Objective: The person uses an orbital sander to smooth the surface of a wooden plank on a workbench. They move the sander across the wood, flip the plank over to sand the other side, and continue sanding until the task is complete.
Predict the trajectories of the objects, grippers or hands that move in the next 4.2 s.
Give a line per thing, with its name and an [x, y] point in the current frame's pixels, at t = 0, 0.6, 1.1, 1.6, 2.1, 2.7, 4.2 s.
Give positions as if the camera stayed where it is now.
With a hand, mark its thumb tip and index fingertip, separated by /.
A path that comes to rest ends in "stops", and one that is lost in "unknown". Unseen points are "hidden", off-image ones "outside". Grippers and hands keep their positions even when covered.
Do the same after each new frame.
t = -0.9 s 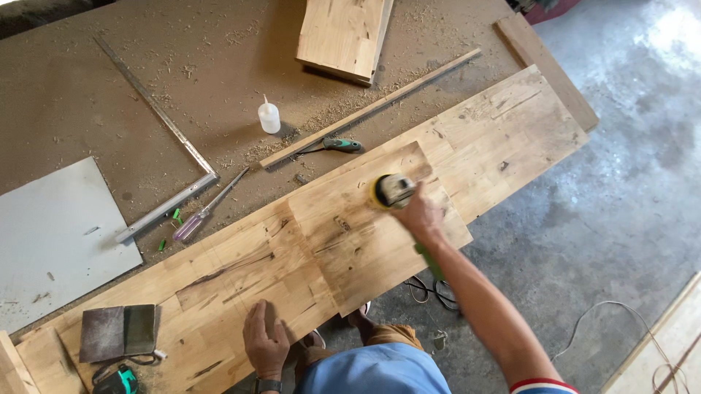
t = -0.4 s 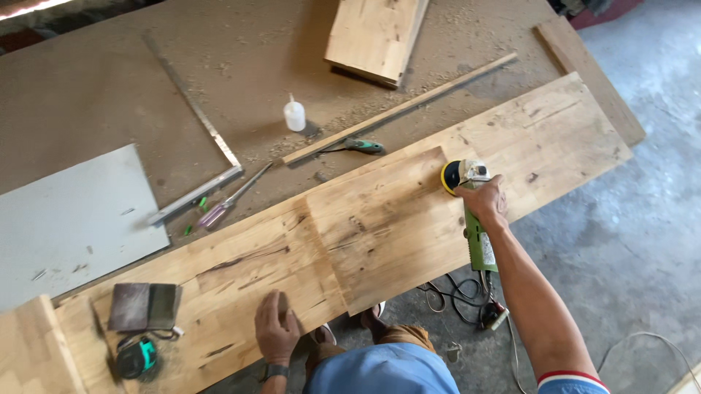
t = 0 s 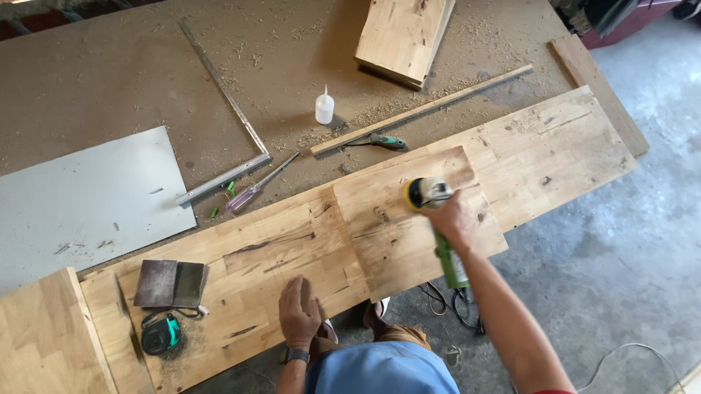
green electric sander: [441, 230] [396, 238] [530, 196] [528, 187] [544, 185] [411, 243] [259, 271]
short knotty wooden plank: [416, 222] [416, 222] [416, 222] [416, 222] [416, 222] [416, 222] [450, 228]
left hand: [312, 296]/[301, 277] [302, 300]/[297, 285] [308, 292]/[301, 280] [409, 281]/[399, 258] [520, 257]/[514, 223] [439, 273]/[414, 262] [338, 300]/[299, 268]
right hand: [416, 210]/[452, 193] [377, 234]/[402, 201] [495, 183]/[521, 178] [488, 183]/[518, 155] [511, 169]/[499, 173] [393, 209]/[380, 229] [456, 256]/[453, 271]

